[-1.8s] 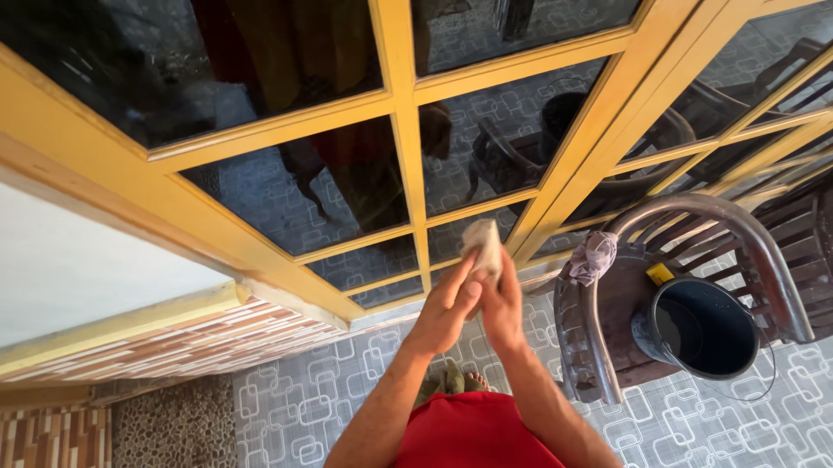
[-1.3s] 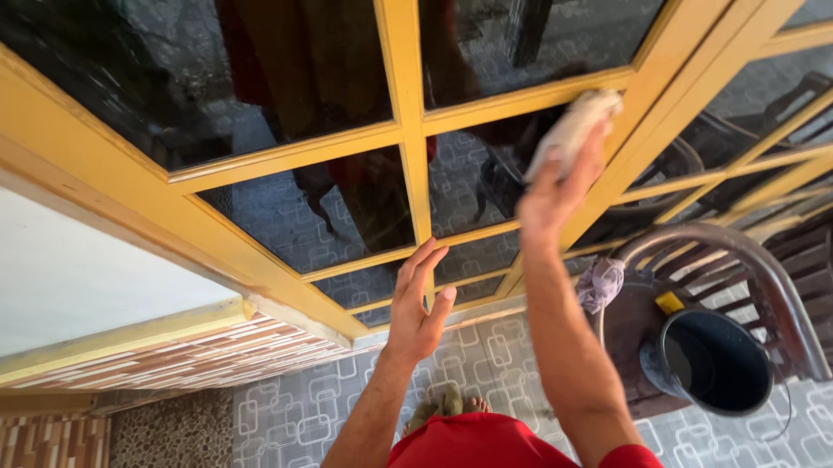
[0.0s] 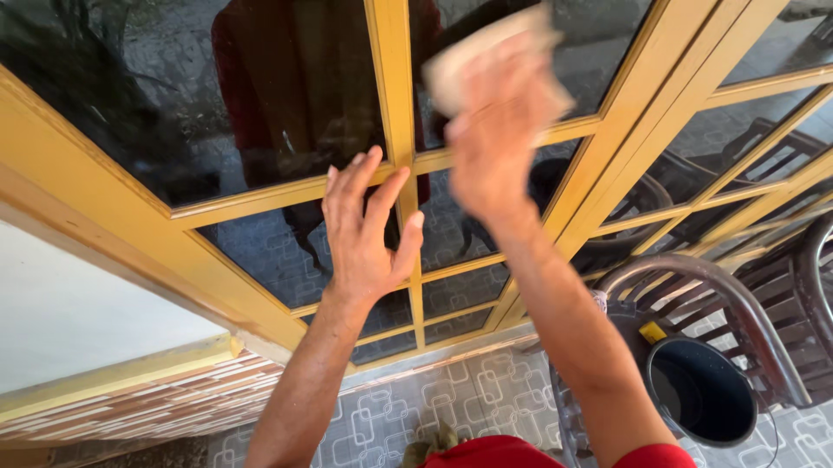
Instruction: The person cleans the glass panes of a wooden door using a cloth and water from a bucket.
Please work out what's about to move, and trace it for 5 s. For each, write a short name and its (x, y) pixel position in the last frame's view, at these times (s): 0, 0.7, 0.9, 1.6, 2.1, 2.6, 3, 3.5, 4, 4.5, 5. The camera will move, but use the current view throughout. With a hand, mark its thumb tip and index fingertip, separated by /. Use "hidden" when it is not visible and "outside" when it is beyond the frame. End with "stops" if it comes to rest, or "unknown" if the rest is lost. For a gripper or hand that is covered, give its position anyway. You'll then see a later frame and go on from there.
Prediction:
beige cleaning cloth: (495, 72) (472, 91) (539, 103) (563, 85) (600, 40) (558, 18) outside (484, 42) (394, 75) outside outside
left hand: (417, 216)/(402, 171) (406, 203)/(400, 167) (408, 207)/(404, 168) (417, 204)/(410, 163) (430, 203)/(422, 165) (433, 206)/(431, 166) (423, 174)/(417, 123) (404, 184)/(390, 131) (333, 205)/(306, 157) (217, 201)/(169, 144) (175, 211)/(132, 166)
right hand: (466, 120)/(481, 64) (448, 144)/(442, 99) (511, 142)/(530, 100) (525, 123)/(558, 72) (548, 87)/(588, 30) (507, 86)/(538, 11) (459, 57)/outside (441, 101)/(446, 27) (381, 127)/(343, 55) outside outside

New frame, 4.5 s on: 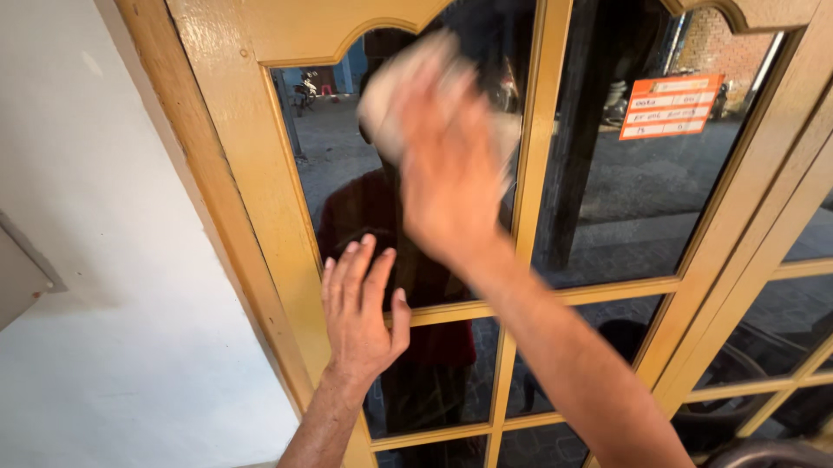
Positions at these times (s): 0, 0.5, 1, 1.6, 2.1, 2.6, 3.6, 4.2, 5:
beige cleaning cloth: (429, 104) (438, 119) (459, 211) (342, 200) (430, 298) (419, 302) (525, 293) (536, 295) (640, 349)
left hand: (396, 292)/(387, 252) (360, 299)/(354, 265) (344, 311)/(337, 271) (318, 326)/(301, 284) (363, 331)/(366, 297) (389, 338)/(396, 305) (460, 330)/(473, 299) (501, 342)/(517, 311) (545, 382)/(562, 352)
right hand: (419, 154)/(416, 93) (412, 145)/(419, 93) (441, 236)/(445, 196) (335, 237)/(315, 197) (432, 320)/(411, 304) (431, 323)/(410, 304) (516, 308)/(518, 296) (543, 325)/(534, 301) (629, 365)/(640, 341)

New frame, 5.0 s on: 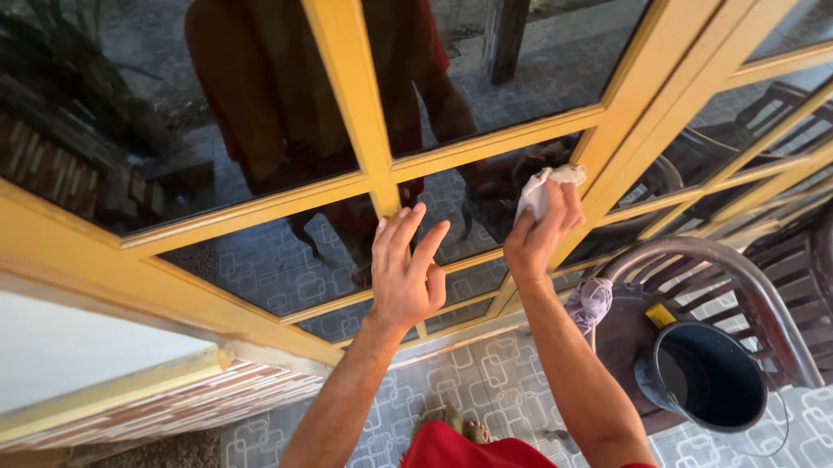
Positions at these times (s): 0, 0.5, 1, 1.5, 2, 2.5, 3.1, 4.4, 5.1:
beige cleaning cloth: (547, 191) (428, 195) (475, 247) (460, 241) (429, 208) (550, 161) (526, 237) (417, 273) (449, 234)
left hand: (428, 260)/(443, 225) (398, 263)/(400, 234) (410, 270)/(421, 243) (411, 271)/(421, 245) (417, 264)/(424, 244) (435, 271)/(448, 245) (431, 275)/(447, 252) (383, 291)/(388, 265) (363, 319)/(365, 288)
right hand: (534, 210)/(547, 183) (417, 210)/(420, 186) (477, 263)/(471, 252) (452, 262)/(444, 248) (423, 238)/(420, 222) (524, 187)/(550, 158) (511, 253)/(524, 237) (424, 286)/(414, 271) (439, 238)/(440, 228)

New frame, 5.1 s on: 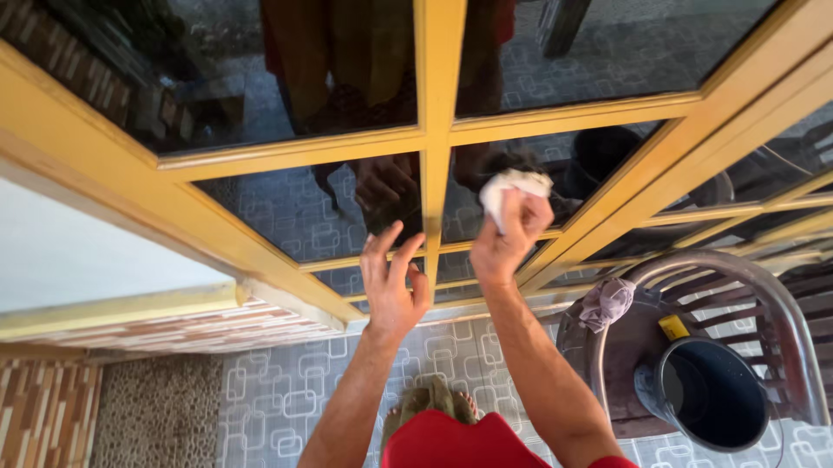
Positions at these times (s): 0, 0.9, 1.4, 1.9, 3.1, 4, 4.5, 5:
beige cleaning cloth: (513, 195) (373, 243) (293, 197) (303, 260) (273, 266) (326, 284) (384, 281) (359, 232)
left hand: (409, 267)/(418, 236) (284, 284)/(266, 243) (263, 284)/(237, 245) (259, 305)/(243, 273) (245, 320)/(228, 291) (278, 320)/(264, 290) (319, 315)/(313, 284) (330, 309)/(330, 277)
right hand: (500, 199)/(506, 187) (380, 267)/(362, 242) (302, 224)/(275, 200) (297, 288)/(270, 274) (286, 290)/(257, 278) (322, 305)/(308, 290) (385, 295)/(370, 280) (375, 248)/(365, 226)

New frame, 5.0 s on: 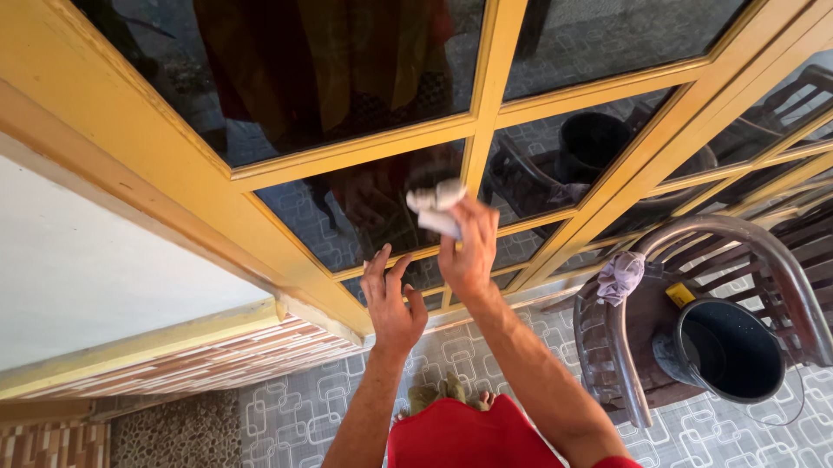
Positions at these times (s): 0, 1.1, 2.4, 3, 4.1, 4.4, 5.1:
beige cleaning cloth: (439, 208) (414, 182) (338, 210) (345, 252) (400, 197) (447, 181) (477, 225)
left hand: (406, 289)/(407, 256) (367, 291)/(362, 258) (349, 304)/(334, 277) (350, 314)/(338, 287) (378, 300)/(371, 272) (391, 300)/(386, 271) (428, 292)/(431, 264)
right hand: (451, 223)/(449, 200) (421, 207)/(419, 173) (355, 224)/(329, 212) (339, 274)/(325, 265) (416, 212)/(395, 189) (449, 218)/(456, 171) (495, 246)/(497, 218)

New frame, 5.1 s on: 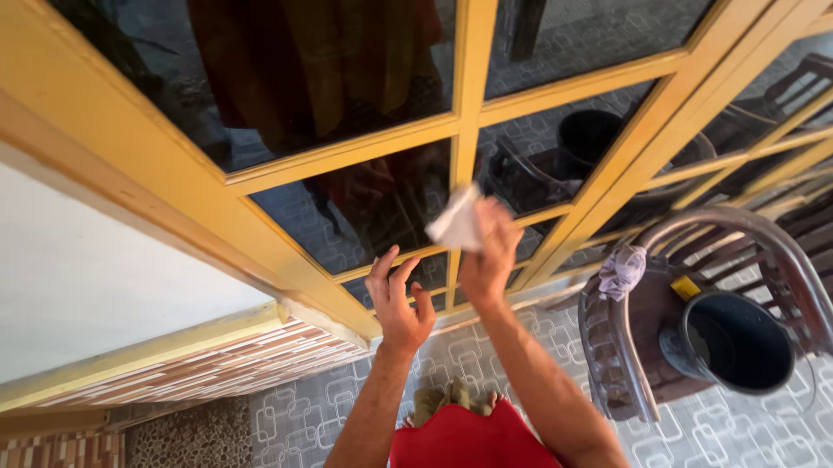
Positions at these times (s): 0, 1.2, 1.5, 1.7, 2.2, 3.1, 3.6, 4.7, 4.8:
beige cleaning cloth: (458, 220) (481, 238) (564, 212) (537, 222) (461, 244) (437, 267) (480, 262) (477, 267) (474, 273)
left hand: (414, 285)/(415, 258) (473, 273)/(474, 245) (462, 288)/(461, 260) (452, 295)/(450, 267) (405, 323)/(399, 296) (387, 354)/(383, 328) (457, 316)/(456, 289) (460, 290)/(462, 274) (460, 290)/(462, 274)
right hand: (477, 239)/(476, 211) (495, 253)/(482, 234) (555, 229)/(553, 209) (532, 239)/(533, 217) (461, 264)/(459, 242) (446, 287)/(435, 262) (489, 283)/(480, 255) (474, 273)/(474, 262) (469, 278)/(469, 266)

